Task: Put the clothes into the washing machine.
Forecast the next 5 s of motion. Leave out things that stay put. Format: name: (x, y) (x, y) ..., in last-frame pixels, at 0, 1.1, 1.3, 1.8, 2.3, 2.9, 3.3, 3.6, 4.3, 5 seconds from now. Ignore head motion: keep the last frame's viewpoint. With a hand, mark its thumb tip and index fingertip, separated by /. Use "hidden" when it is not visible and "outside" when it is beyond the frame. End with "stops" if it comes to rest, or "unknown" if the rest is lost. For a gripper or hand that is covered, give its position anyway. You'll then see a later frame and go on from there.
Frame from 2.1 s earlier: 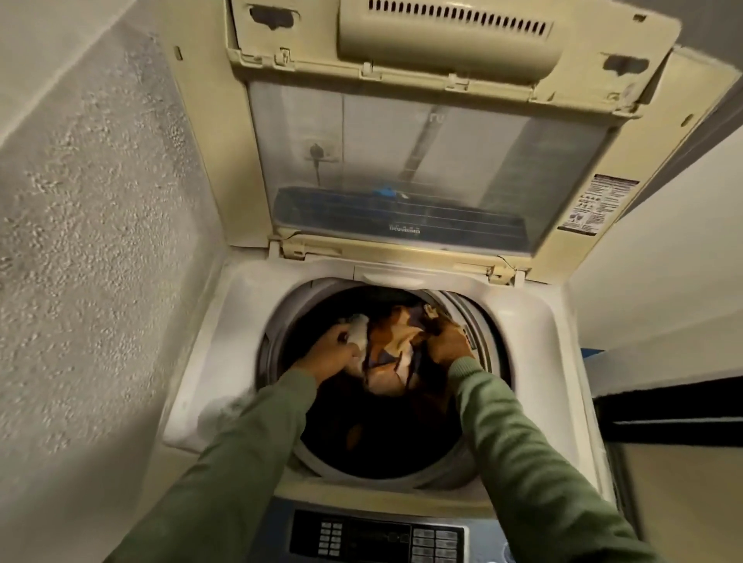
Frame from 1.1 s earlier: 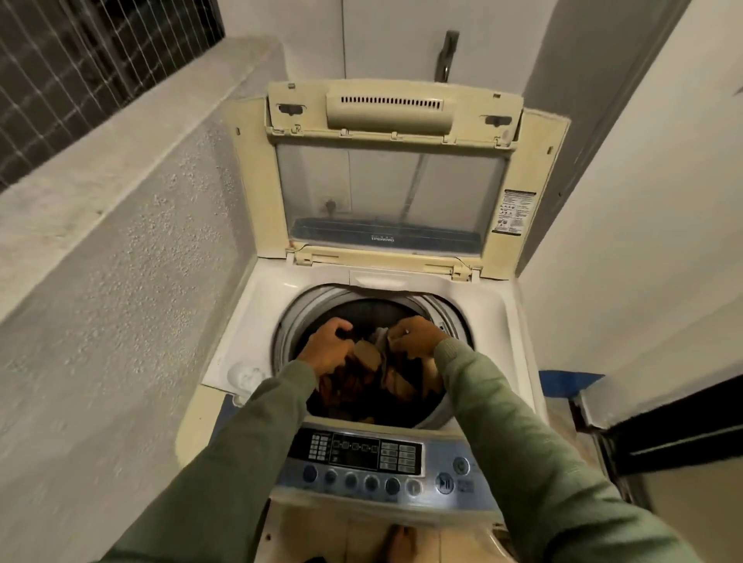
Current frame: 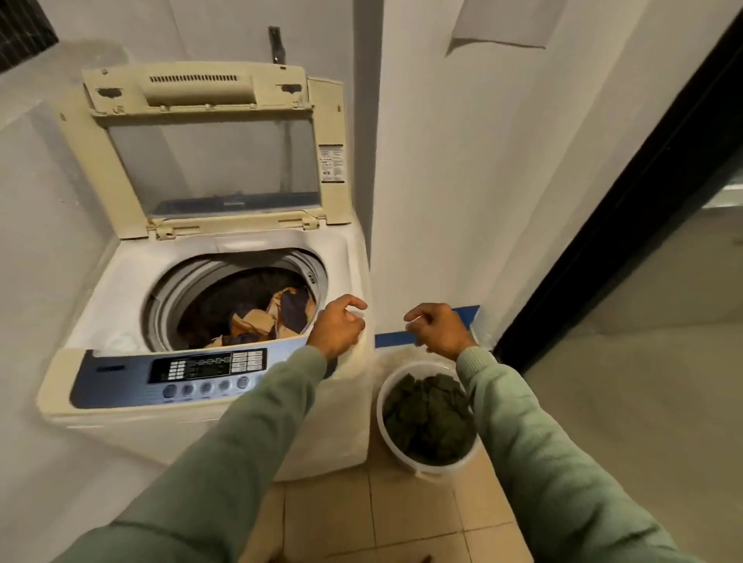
large olive green sheet: (428, 418) (428, 418) (428, 418) (428, 418) (432, 414) (436, 402) (460, 376) (485, 348) (515, 292) (517, 280)
left hand: (356, 326)/(366, 313) (415, 405)/(421, 400) (410, 420)/(416, 414) (409, 408)/(400, 386) (410, 418)/(409, 412) (419, 370)/(419, 376) (461, 335)/(461, 328) (522, 304)/(502, 256) (548, 143)/(575, 137) (499, 222)/(484, 151)
right hand: (412, 325)/(407, 322) (441, 435)/(438, 435) (434, 446)/(431, 445) (418, 427)/(423, 412) (421, 419)/(422, 420) (453, 394)/(459, 395) (485, 327)/(498, 329) (517, 236)/(537, 234) (480, 302)/(527, 239) (572, 134)/(570, 131)

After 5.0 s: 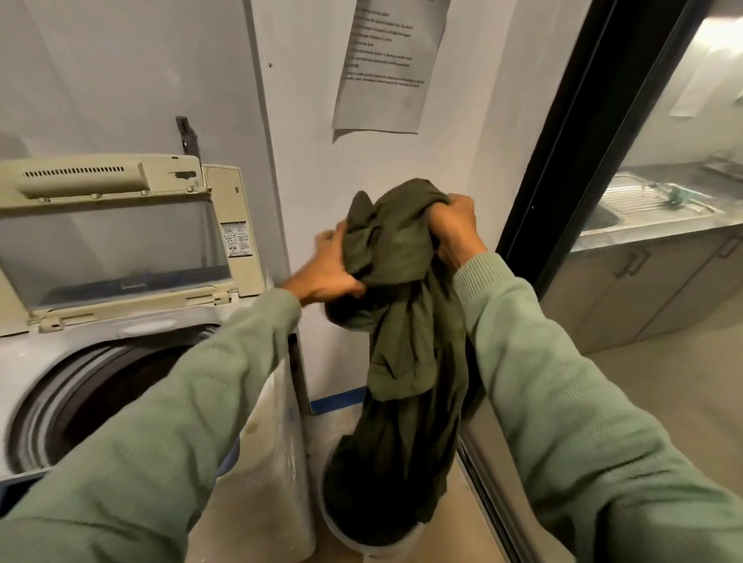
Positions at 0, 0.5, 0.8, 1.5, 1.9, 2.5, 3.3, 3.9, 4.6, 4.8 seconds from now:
large olive green sheet: (406, 342) (394, 314) (402, 274) (414, 281) (399, 299) (401, 265) (398, 282) (393, 276) (419, 293) (422, 292)
left hand: (375, 292)/(359, 228) (369, 210)/(351, 207) (405, 187)/(380, 167) (343, 197)/(320, 176) (435, 232)/(395, 211) (389, 189)/(374, 185) (349, 243)/(311, 212) (418, 236)/(362, 173) (423, 222)/(413, 206) (406, 217)/(393, 203)
right hand: (426, 212)/(423, 209) (403, 224)/(418, 192) (398, 328)/(431, 289) (464, 194)/(462, 194) (408, 160)/(410, 148) (400, 311)/(440, 244) (457, 192)/(457, 193) (389, 160)/(397, 154) (400, 191)/(399, 162) (404, 198)/(401, 170)

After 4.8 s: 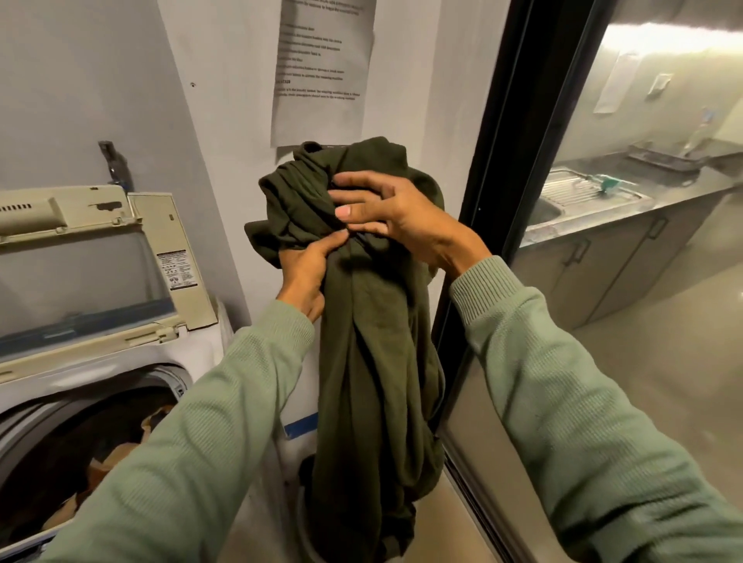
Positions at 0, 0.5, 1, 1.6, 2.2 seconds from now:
large olive green sheet: (369, 313) (344, 260) (322, 231) (352, 267) (360, 290)
left hand: (348, 235)/(334, 222) (314, 161)/(302, 187) (233, 144)/(225, 171) (286, 247)/(282, 233) (296, 231)/(306, 240)
right hand: (339, 218)/(335, 188) (315, 352)/(392, 284) (411, 283)/(393, 294) (366, 157)/(354, 165) (314, 219)/(312, 186)

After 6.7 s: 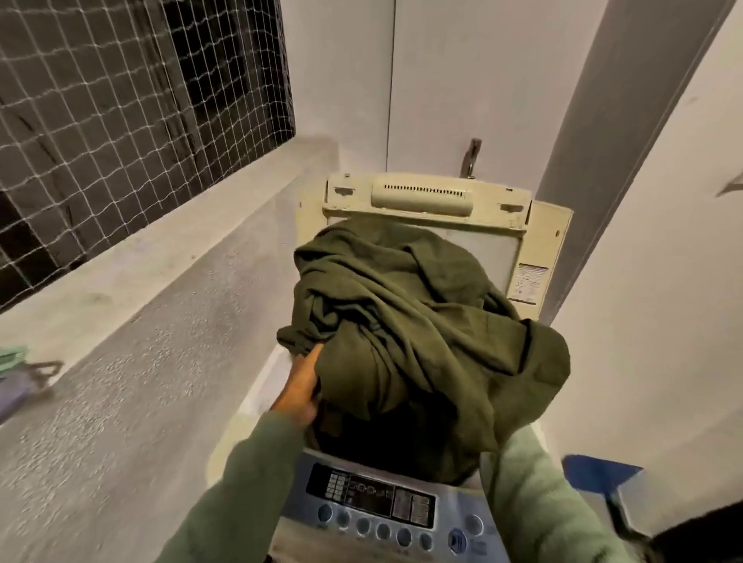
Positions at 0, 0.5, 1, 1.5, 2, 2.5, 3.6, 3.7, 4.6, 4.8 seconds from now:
large olive green sheet: hidden hidden (385, 396) (384, 393) (397, 395) (396, 404) (387, 413) stops

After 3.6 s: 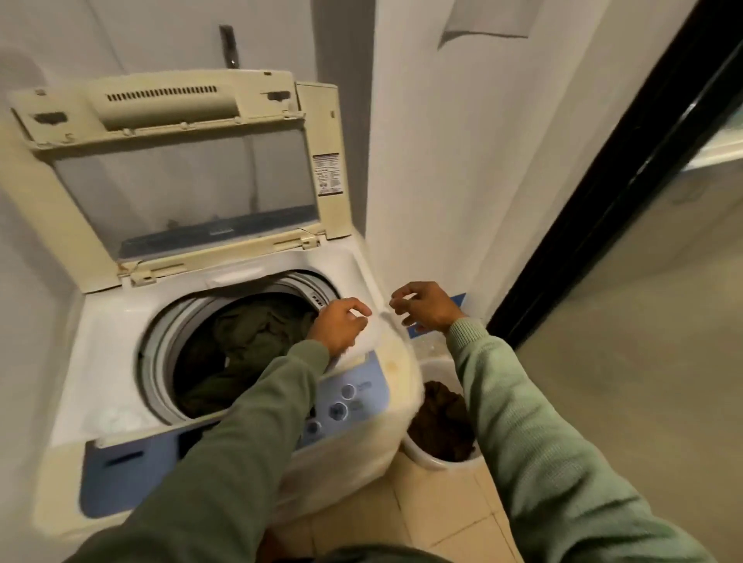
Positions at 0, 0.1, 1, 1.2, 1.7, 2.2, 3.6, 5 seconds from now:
dark brown jacket: (441, 423) (441, 423) (441, 423) (441, 423) (441, 423) (441, 423) (452, 392) (503, 248)
left hand: (360, 322)/(369, 320) (398, 325)/(407, 323) (480, 369)/(484, 362) (470, 385)/(473, 379) (449, 446)/(446, 441) (443, 449)/(441, 444) (445, 376)/(444, 376) (557, 127)/(535, 130)
right hand: (391, 303)/(394, 304) (425, 312)/(426, 315) (492, 358)/(491, 359) (486, 386)/(485, 388) (466, 444)/(462, 442) (458, 452)/(456, 448) (481, 418)/(482, 425) (555, 286)/(578, 229)

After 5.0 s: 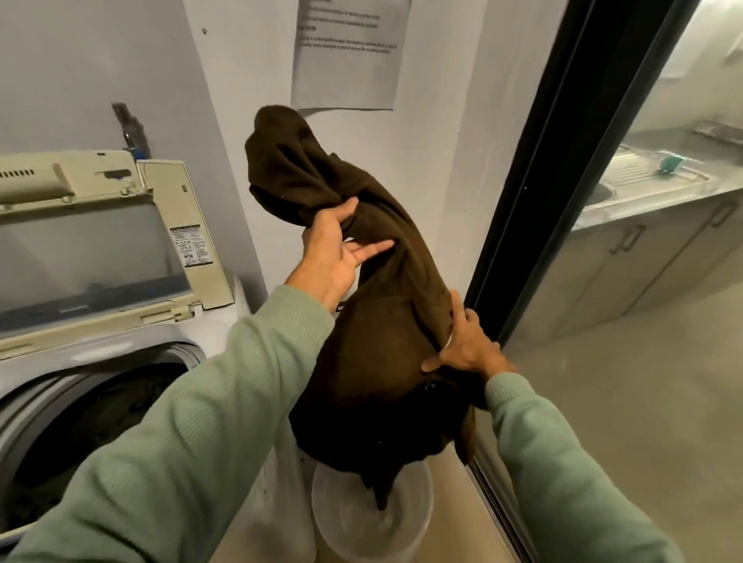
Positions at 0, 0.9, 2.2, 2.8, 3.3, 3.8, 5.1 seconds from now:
dark brown jacket: (374, 319) (380, 317) (385, 276) (398, 273) (372, 285) (346, 293) (379, 256)
left hand: (361, 205)/(354, 206) (441, 216)/(384, 104) (244, 102)/(173, 111) (215, 36)/(205, 52) (317, 66)/(296, 81) (294, 97)/(290, 104) (346, 128)/(355, 121)
right hand: (416, 364)/(452, 297) (393, 112)/(387, 94) (396, 220)/(404, 213) (409, 215)/(418, 189) (434, 217)/(440, 194) (399, 230)/(394, 246) (417, 243)/(423, 251)

